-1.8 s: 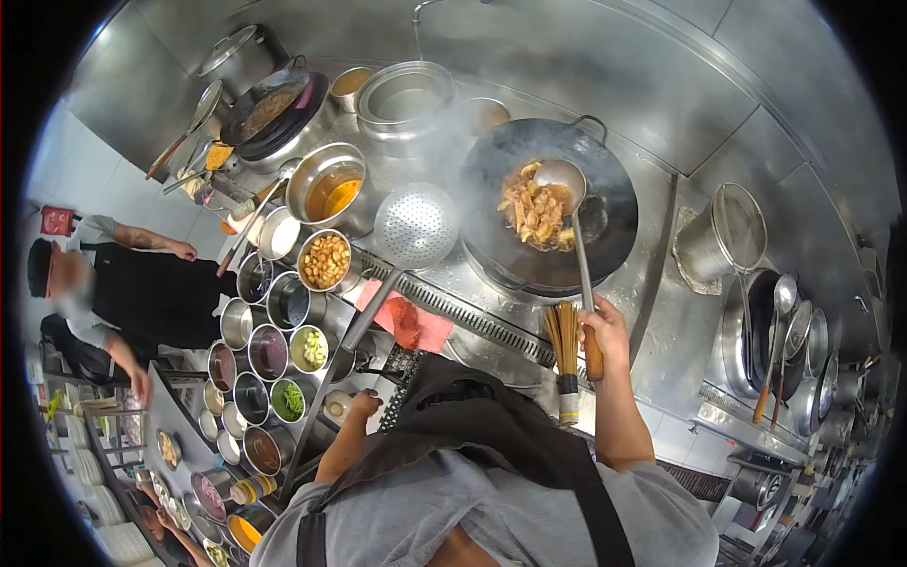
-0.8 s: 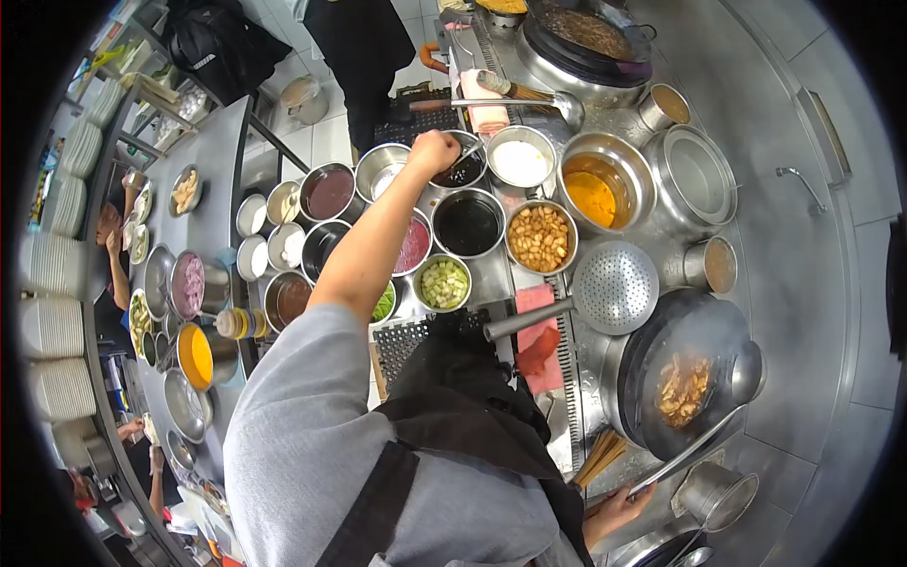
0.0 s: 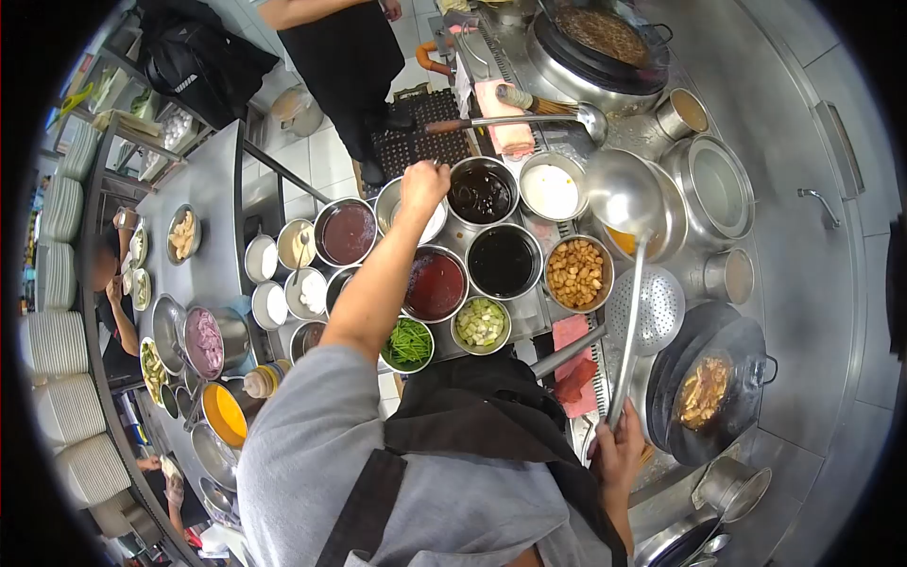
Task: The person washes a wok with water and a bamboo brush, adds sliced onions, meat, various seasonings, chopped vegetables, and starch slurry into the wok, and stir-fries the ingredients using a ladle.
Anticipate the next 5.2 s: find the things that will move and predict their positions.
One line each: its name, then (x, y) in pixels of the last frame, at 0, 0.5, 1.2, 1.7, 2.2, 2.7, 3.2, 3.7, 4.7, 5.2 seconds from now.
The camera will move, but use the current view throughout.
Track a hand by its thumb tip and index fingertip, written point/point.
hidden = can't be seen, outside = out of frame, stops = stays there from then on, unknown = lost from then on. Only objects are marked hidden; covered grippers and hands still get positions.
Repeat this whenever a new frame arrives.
long steel ladle with wooden grip: (636, 283) (534, 261) (576, 290) (545, 277) (441, 262) (397, 269) (400, 273) (393, 275) (363, 289) (366, 290)
small metal seasoning spoon: (456, 170) (483, 179) (459, 194) (296, 262) (280, 259) (282, 259) (285, 257) (272, 264) (297, 306) (296, 307)
left hand: (444, 163)/(436, 168) (465, 182)/(463, 181) (449, 194)/(444, 205) (315, 278)/(307, 283) (259, 263)/(266, 262) (258, 264)/(267, 263) (261, 264)/(271, 262) (246, 277)/(255, 273) (274, 309)/(283, 309) (273, 312)/(281, 310)
right hand: (604, 423)/(628, 394) (557, 365)/(557, 330) (593, 382)/(589, 355) (590, 381)/(587, 347) (499, 374)/(500, 336) (456, 376)/(455, 349) (452, 373)/(452, 335) (445, 369)/(446, 331) (421, 371)/(423, 335) (423, 369)/(422, 334)

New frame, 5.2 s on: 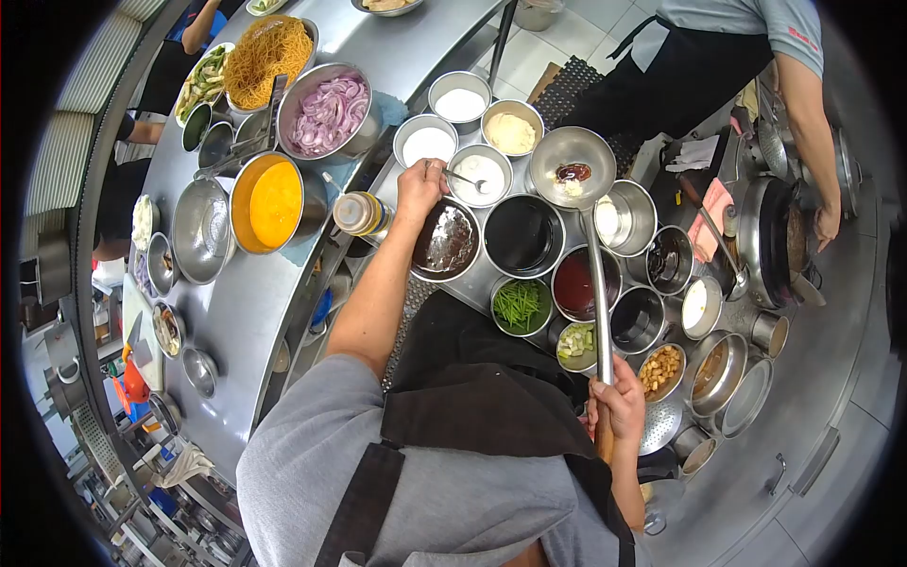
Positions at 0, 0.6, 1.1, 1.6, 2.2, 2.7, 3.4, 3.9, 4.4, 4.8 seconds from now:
long steel ladle with wooden grip: (597, 269) (592, 258) (591, 250) (589, 242) (589, 236) (573, 229) (695, 394) (678, 413) (685, 388) (686, 388)
small metal seasoning spoon: (465, 180) (467, 169) (451, 97) (446, 104) (445, 103) (416, 97) (667, 257) (697, 274) (721, 299) (727, 282)
left hand: (438, 159)/(444, 165) (428, 151)/(436, 154) (432, 92)/(435, 93) (421, 93)/(428, 96) (414, 93)/(421, 96) (399, 100)/(401, 99) (658, 253)/(635, 245) (698, 267)/(685, 258) (714, 295)/(700, 285) (706, 265)/(701, 275)

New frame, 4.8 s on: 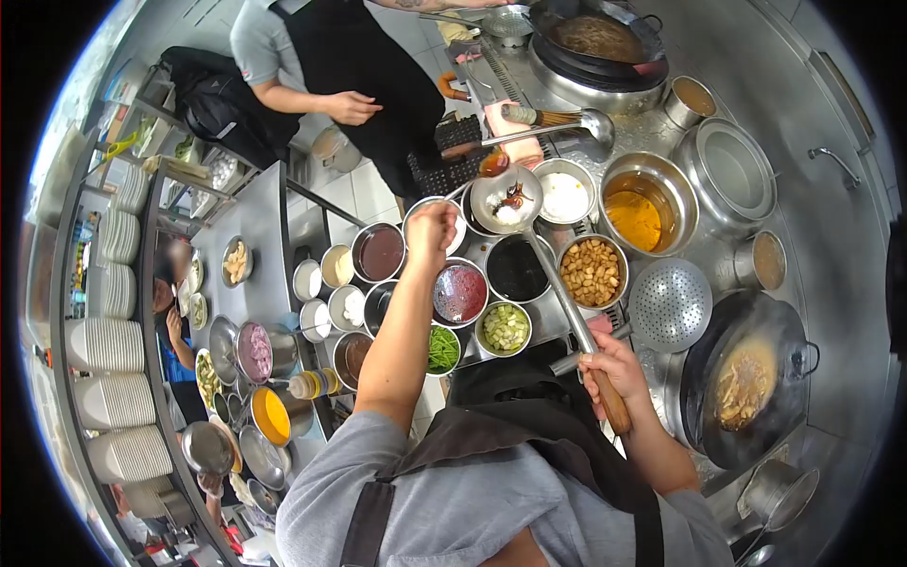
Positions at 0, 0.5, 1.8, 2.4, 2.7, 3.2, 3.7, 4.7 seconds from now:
long steel ladle with wooden grip: (550, 272) (638, 309) (753, 475) (747, 469) (755, 467) (737, 469) (747, 475) (703, 512)
small metal seasoning spoon: (479, 176) (474, 210) hidden hidden hidden hidden hidden hidden
left hand: (442, 198)/(452, 206) (459, 205)/(453, 219) (486, 411)/(475, 416) (499, 403)/(493, 403) (476, 421)/(468, 425) (511, 406)/(507, 406) (496, 412)/(491, 413) (461, 414)/(459, 420)
right hand: (586, 355)/(577, 332) (623, 424)/(627, 392) (712, 507)/(732, 495) (708, 508)/(726, 491) (716, 496)/(733, 484) (701, 509)/(717, 491) (707, 511)/(730, 497) (659, 560)/(684, 546)

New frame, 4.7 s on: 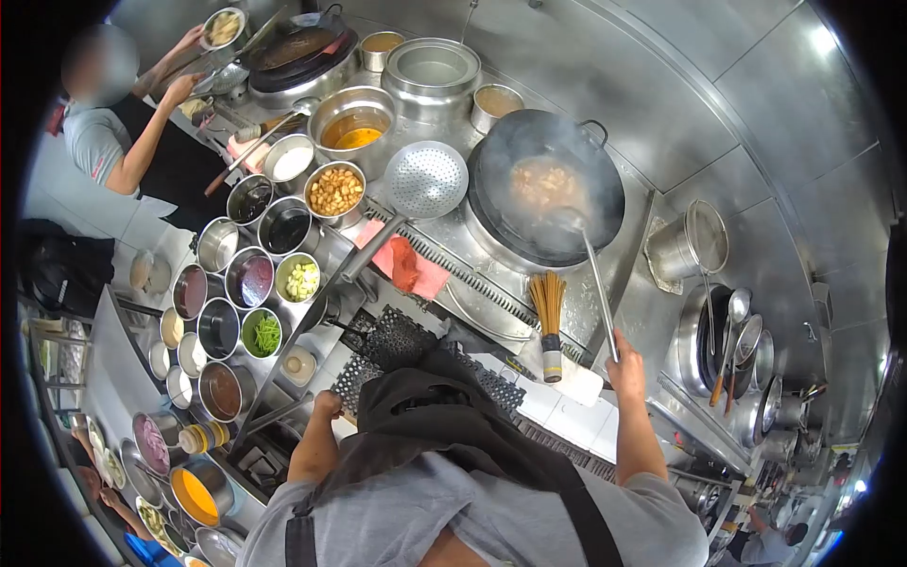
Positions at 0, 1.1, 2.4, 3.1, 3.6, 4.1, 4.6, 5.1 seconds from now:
long steel ladle with wooden grip: (598, 283) (484, 75) (457, 49) (484, 87) (438, 53) (443, 44) (392, 56) (301, 127)
left hand: (337, 396)/(341, 402) (310, 397)/(315, 397) (306, 416)/(308, 418) (297, 386)/(300, 387) (305, 412)/(306, 414) unknown
right hand: (614, 357)/(620, 324) (485, 103)/(490, 98) (462, 63)/(460, 67) (480, 119)/(486, 105) (441, 55)/(441, 58) (443, 48)/(443, 51) (404, 62)/(402, 67) (322, 141)/(324, 138)

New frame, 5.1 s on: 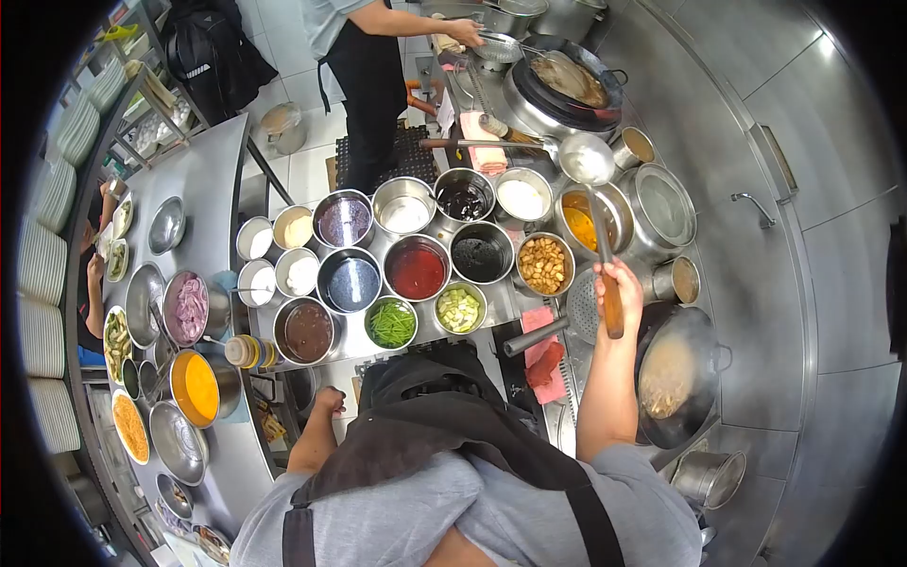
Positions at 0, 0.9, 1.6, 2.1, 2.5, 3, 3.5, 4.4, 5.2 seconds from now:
long steel ladle with wooden grip: (598, 224) (572, 271) (661, 424) (675, 462) (672, 454) (664, 476) (619, 531) hidden hidden
steel bowl for chopped vegetables: (213, 544) (213, 544) hidden hidden hidden hidden hidden (214, 551) (265, 532)
left hand: (341, 393)/(342, 398) (338, 423)/(340, 427) (398, 450)/(393, 452) (420, 427)/(418, 427) (381, 448)/(379, 444) (419, 446)/(414, 450) (405, 448)/(400, 450) (229, 562)/(230, 559) (260, 546)/(258, 543)
right hand: (609, 261)/(605, 251) (570, 328)/(586, 298) (624, 485)/(646, 470) (647, 487)/(661, 475) (648, 478)/(658, 464) (639, 511)/(647, 495) (583, 553)/(603, 545) (496, 504)/(502, 491) (576, 527)/(576, 520)

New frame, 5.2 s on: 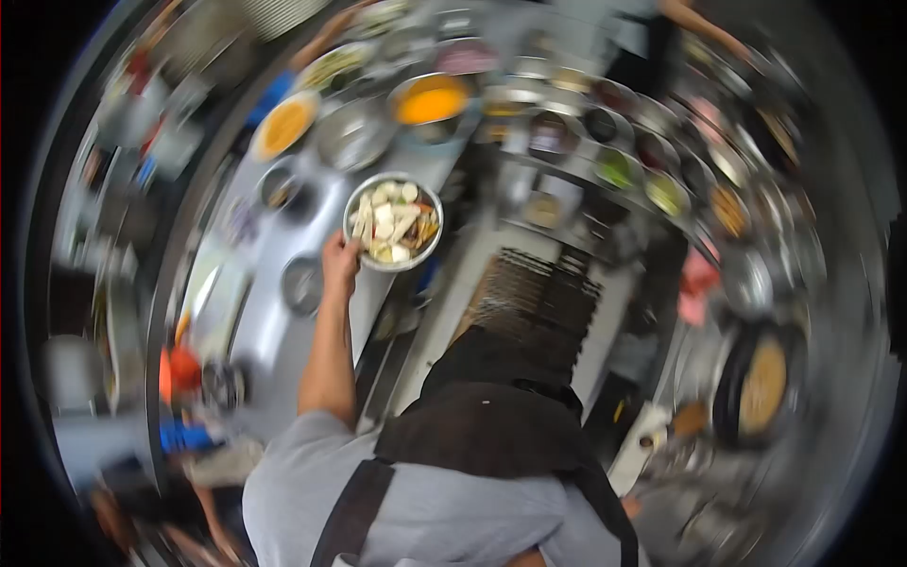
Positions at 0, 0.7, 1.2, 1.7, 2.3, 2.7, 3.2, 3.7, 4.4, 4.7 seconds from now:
long steel ladle with wooden grip: hidden (682, 514) (739, 468) (739, 381) (672, 340) (623, 312) (562, 280) (554, 299) stops
steel bowl for chopped vegetables: (393, 221) (797, 375) (798, 388) (631, 234) (228, 287) (220, 308) hidden hidden hidden hidden
empty steel bowl: (302, 285) (302, 285) (302, 285) (302, 285) (302, 285) (302, 285) (218, 274) hidden hidden hidden
left hand: (359, 241)/(360, 238) (804, 361)/(807, 360) (791, 374)/(793, 374) (596, 233)/(592, 220) (229, 312)/(225, 315) (218, 318)/(226, 320) (215, 287)/(222, 288) (254, 163)/(257, 166) (264, 151)/(263, 145) (238, 174)/(238, 167)
right hand: (636, 470)/(636, 466) (629, 526)/(637, 529) (686, 501)/(699, 501) (675, 438)/(690, 428) (563, 308)/(575, 292) (565, 308)/(579, 295) (578, 350)/(581, 339) (549, 365)/(559, 350) (533, 369)/(545, 359) (556, 365)/(561, 351)

